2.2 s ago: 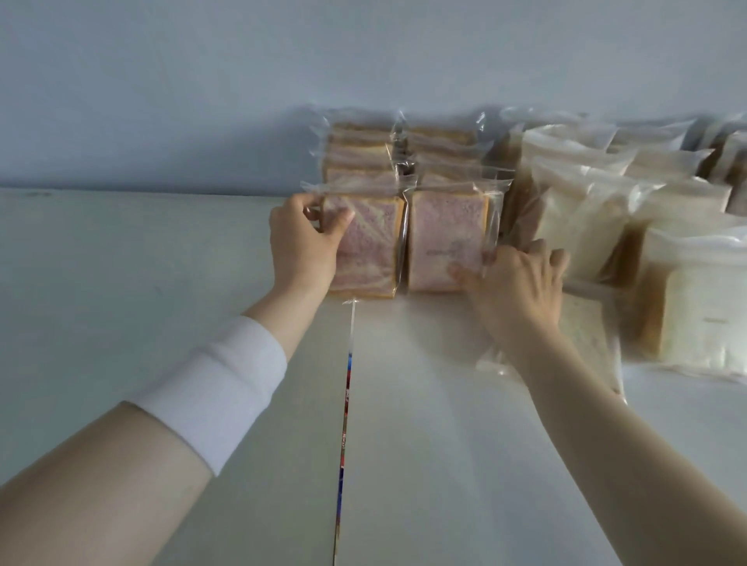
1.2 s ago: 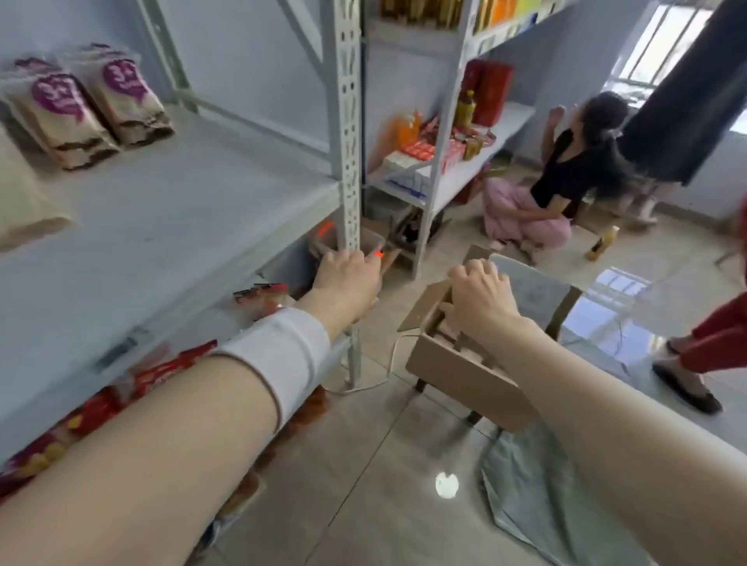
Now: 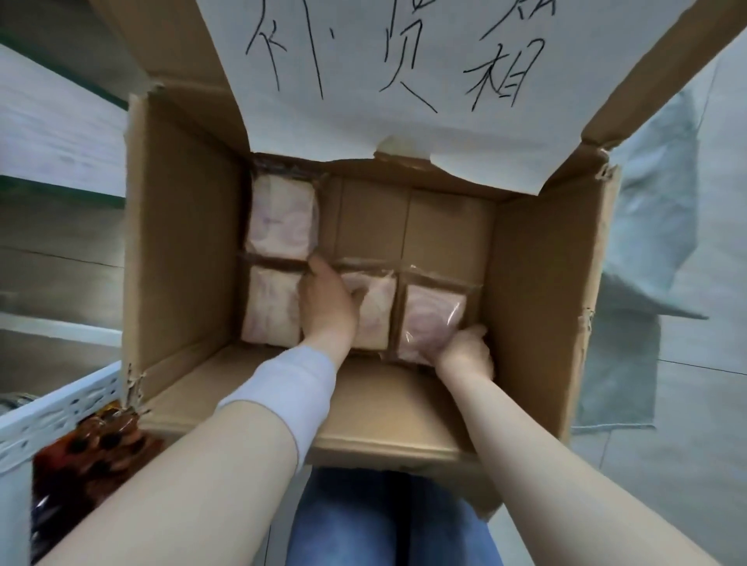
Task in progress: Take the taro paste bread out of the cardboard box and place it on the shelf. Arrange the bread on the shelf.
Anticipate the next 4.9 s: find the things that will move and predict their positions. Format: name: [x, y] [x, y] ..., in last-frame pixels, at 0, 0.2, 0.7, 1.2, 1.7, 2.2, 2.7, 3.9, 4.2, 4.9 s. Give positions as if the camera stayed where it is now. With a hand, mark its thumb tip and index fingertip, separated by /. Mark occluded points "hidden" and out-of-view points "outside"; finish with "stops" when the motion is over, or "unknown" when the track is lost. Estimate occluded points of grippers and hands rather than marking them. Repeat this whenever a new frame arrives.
taro bread packet: [369, 309] [369, 303] [124, 480] hidden hidden hidden hidden hidden hidden hidden
taro bread packet: [430, 323] [425, 324] outside hidden hidden hidden hidden hidden hidden hidden
taro bread packet: [282, 216] [282, 216] [282, 216] [282, 216] [282, 216] [282, 216] [282, 216] [282, 216] [282, 216] [316, 220]
taro bread packet: [273, 306] [273, 306] [273, 306] [273, 306] [273, 306] [273, 306] [273, 306] [273, 306] [273, 306] [295, 313]
right hand: [428, 340]/[466, 337] [424, 341]/[464, 344] outside/[487, 549] unknown

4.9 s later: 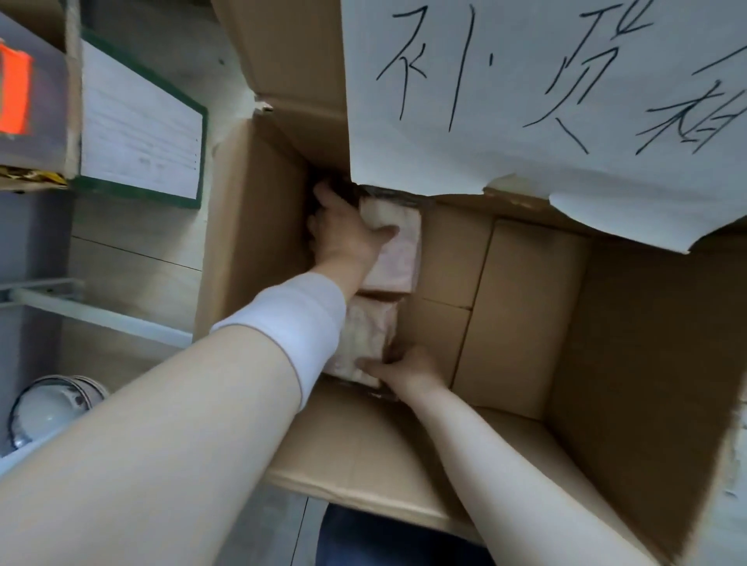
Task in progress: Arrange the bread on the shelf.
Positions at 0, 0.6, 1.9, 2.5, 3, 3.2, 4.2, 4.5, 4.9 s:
taro bread packet: [391, 243] [329, 368] hidden hidden hidden hidden hidden hidden hidden
taro bread packet: [362, 341] [516, 449] hidden hidden hidden hidden hidden hidden hidden
left hand: [392, 221]/[326, 184] [290, 355]/[267, 333] unknown
right hand: [355, 358]/[378, 358] [517, 479]/[527, 455] unknown

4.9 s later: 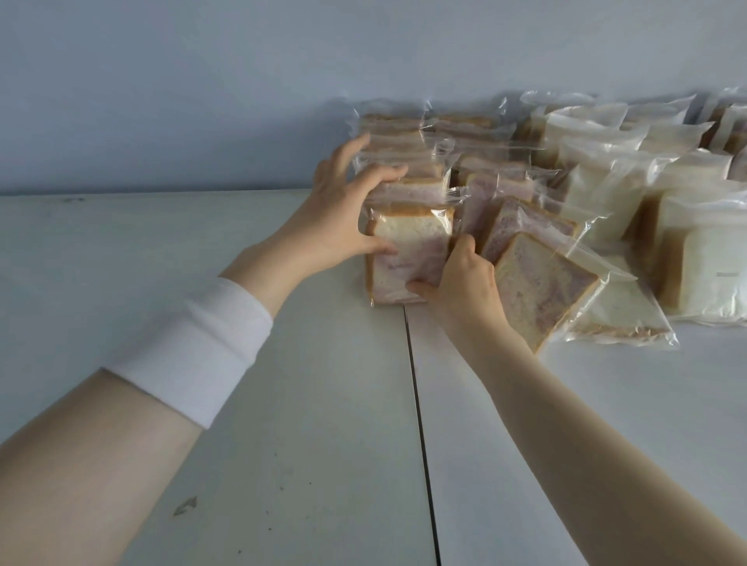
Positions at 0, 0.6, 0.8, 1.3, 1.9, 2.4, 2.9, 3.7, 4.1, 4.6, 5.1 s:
taro bread packet: [528, 226] [528, 226] [528, 226] [528, 226] [533, 183] [522, 178] [509, 175] [519, 177] [522, 174] [492, 165] [492, 165]
taro bread packet: [409, 253] [406, 243] [409, 245] [416, 263] [416, 263] [416, 263] [420, 245] [415, 222] stops
taro bread packet: [543, 289] [543, 289] [543, 289] [526, 300] [558, 263] [552, 247] [534, 242] [554, 236] [556, 234] [727, 244] [727, 244]
left hand: [395, 251]/[402, 170] [393, 241]/[399, 164] [393, 242]/[396, 160] [467, 264]/[481, 170] [529, 241]/[516, 151] [476, 201]/[374, 89] [424, 242]/[369, 187] [519, 241]/[508, 167] [515, 237]/[503, 166] [612, 250]/[632, 194] [605, 263]/[557, 234]
right hand: [414, 279]/[448, 252] [422, 264]/[445, 232] [465, 257]/[480, 216] [506, 311]/[633, 262] [517, 275]/[603, 183] [520, 267]/[575, 185] [502, 267]/[531, 233] [512, 259]/[540, 220] [518, 255]/[536, 222] [648, 299]/[674, 268] [640, 321]/[655, 303]

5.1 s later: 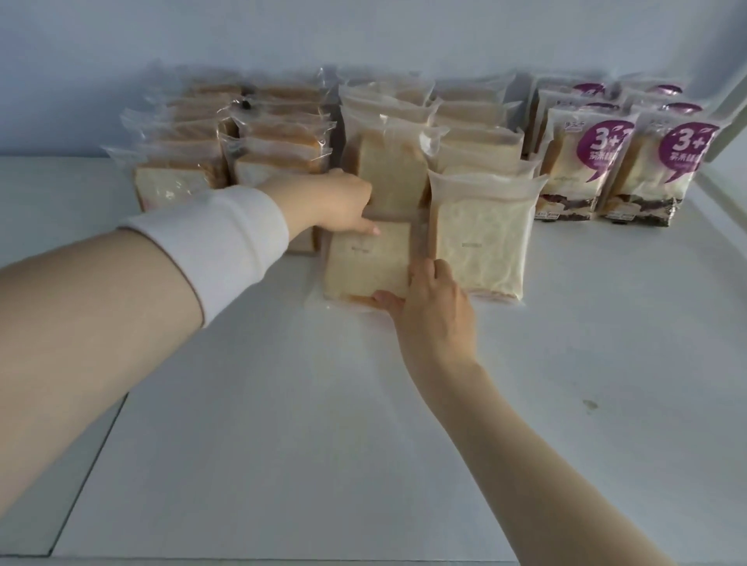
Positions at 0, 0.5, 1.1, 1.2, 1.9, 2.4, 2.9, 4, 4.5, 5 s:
white bread packet: [370, 259] [375, 221] [382, 194] [379, 189] [381, 182] [389, 177] stops
white bread packet: [481, 239] [481, 239] [481, 239] [481, 239] [481, 239] [500, 234] [470, 211] [471, 196] stops
white bread packet: [481, 167] [481, 167] [481, 167] [481, 167] [481, 167] [481, 167] [501, 144] [496, 136] [483, 132] [477, 133]
left hand: [382, 232]/[357, 205] [386, 189]/[380, 166] [376, 210]/[394, 140] [372, 204]/[391, 134] [366, 197]/[389, 122] [414, 203]/[454, 107] [472, 231]/[506, 121] [461, 213]/[483, 118] [378, 210]/[401, 78] [372, 212]/[404, 93]
right hand: [379, 283]/[411, 270] [383, 264]/[419, 235] [397, 238]/[432, 202] [396, 239]/[438, 194] [411, 221]/[455, 158] [509, 243]/[538, 231] [489, 220]/[514, 186] [460, 228]/[505, 185] [458, 239]/[522, 175] [458, 233]/[510, 178]

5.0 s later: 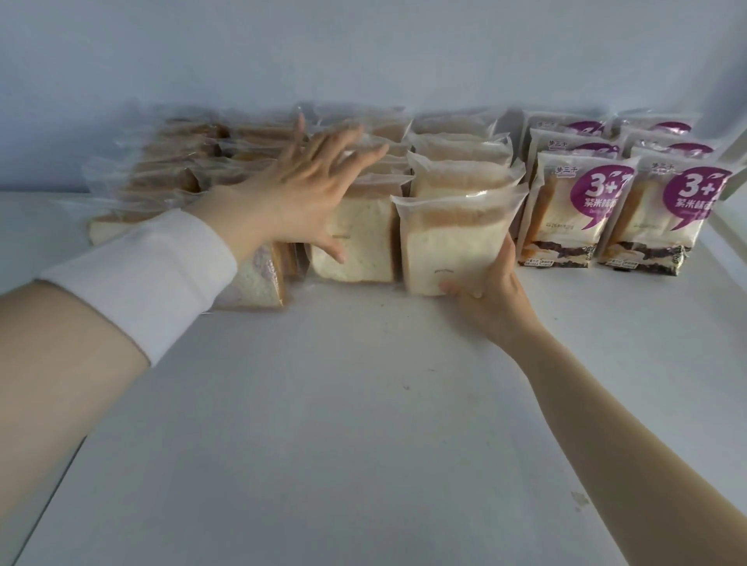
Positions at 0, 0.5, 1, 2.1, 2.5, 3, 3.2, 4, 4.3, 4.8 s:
white bread packet: [453, 245] [454, 244] [462, 257] stops
white bread packet: [461, 176] [482, 178] hidden [478, 179] [478, 179] [478, 179] [478, 179] hidden hidden hidden
purple 3+2 bread packet: [575, 210] [575, 210] [575, 210] [567, 207] [551, 209] [542, 203] [543, 203] [547, 208] stops
purple 3+2 bread packet: [665, 214] [665, 214] [665, 214] [665, 214] [665, 214] [665, 214] [665, 214] [668, 220] [641, 216] [612, 208]
purple 3+2 bread packet: [574, 145] [574, 145] [574, 145] [578, 149] [571, 149] [557, 144] [558, 144] hidden hidden hidden
purple 3+2 bread packet: [671, 146] [671, 146] [671, 146] [671, 146] [671, 146] [671, 146] [671, 146] [683, 150] [673, 150] [645, 149]
purple 3+2 bread packet: [657, 125] [657, 125] [657, 125] [657, 125] [657, 125] [657, 125] [657, 125] [675, 126] [665, 128] [653, 128]
left hand: [345, 262]/[379, 139] [440, 250]/[465, 169] [574, 218]/[596, 118] [580, 208]/[593, 118] [573, 202]/[578, 132] [549, 205]/[585, 126] [548, 206]/[588, 125] [702, 189]/[719, 105] [677, 202]/[684, 123] [651, 202]/[673, 125]
right hand: [441, 281]/[498, 223] [441, 270]/[493, 230] [618, 253]/[665, 214] [548, 231]/[613, 191] [529, 229]/[560, 202] [523, 240]/[563, 189] [523, 243]/[569, 189] [675, 244]/outside [627, 248]/[662, 204] [600, 241]/[624, 191]

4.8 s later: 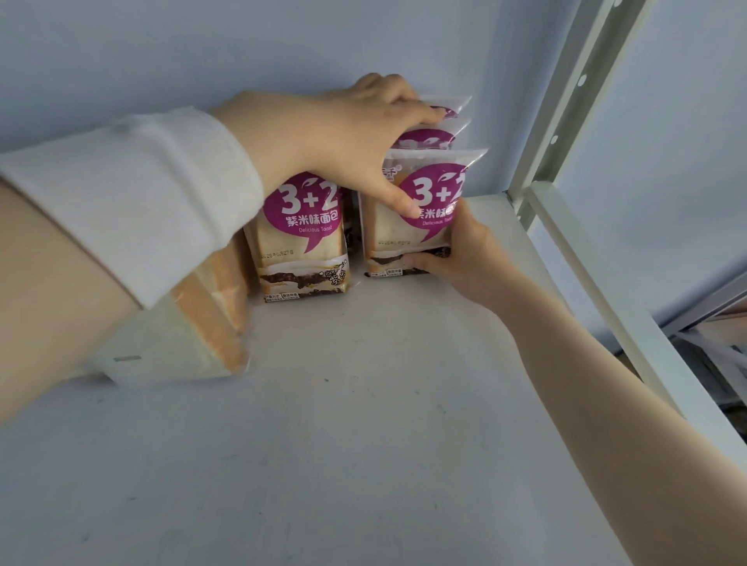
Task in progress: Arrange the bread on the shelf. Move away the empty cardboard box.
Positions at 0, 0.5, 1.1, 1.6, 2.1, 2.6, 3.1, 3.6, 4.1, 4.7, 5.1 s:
left hand: [418, 212]/[442, 105] [414, 212]/[432, 98] [408, 208]/[423, 103] [407, 246]/[433, 115] outside/[420, 520] unknown
right hand: [399, 258]/[427, 190] [388, 258]/[404, 197] [401, 264]/[421, 228] [424, 302]/[475, 214] outside unknown

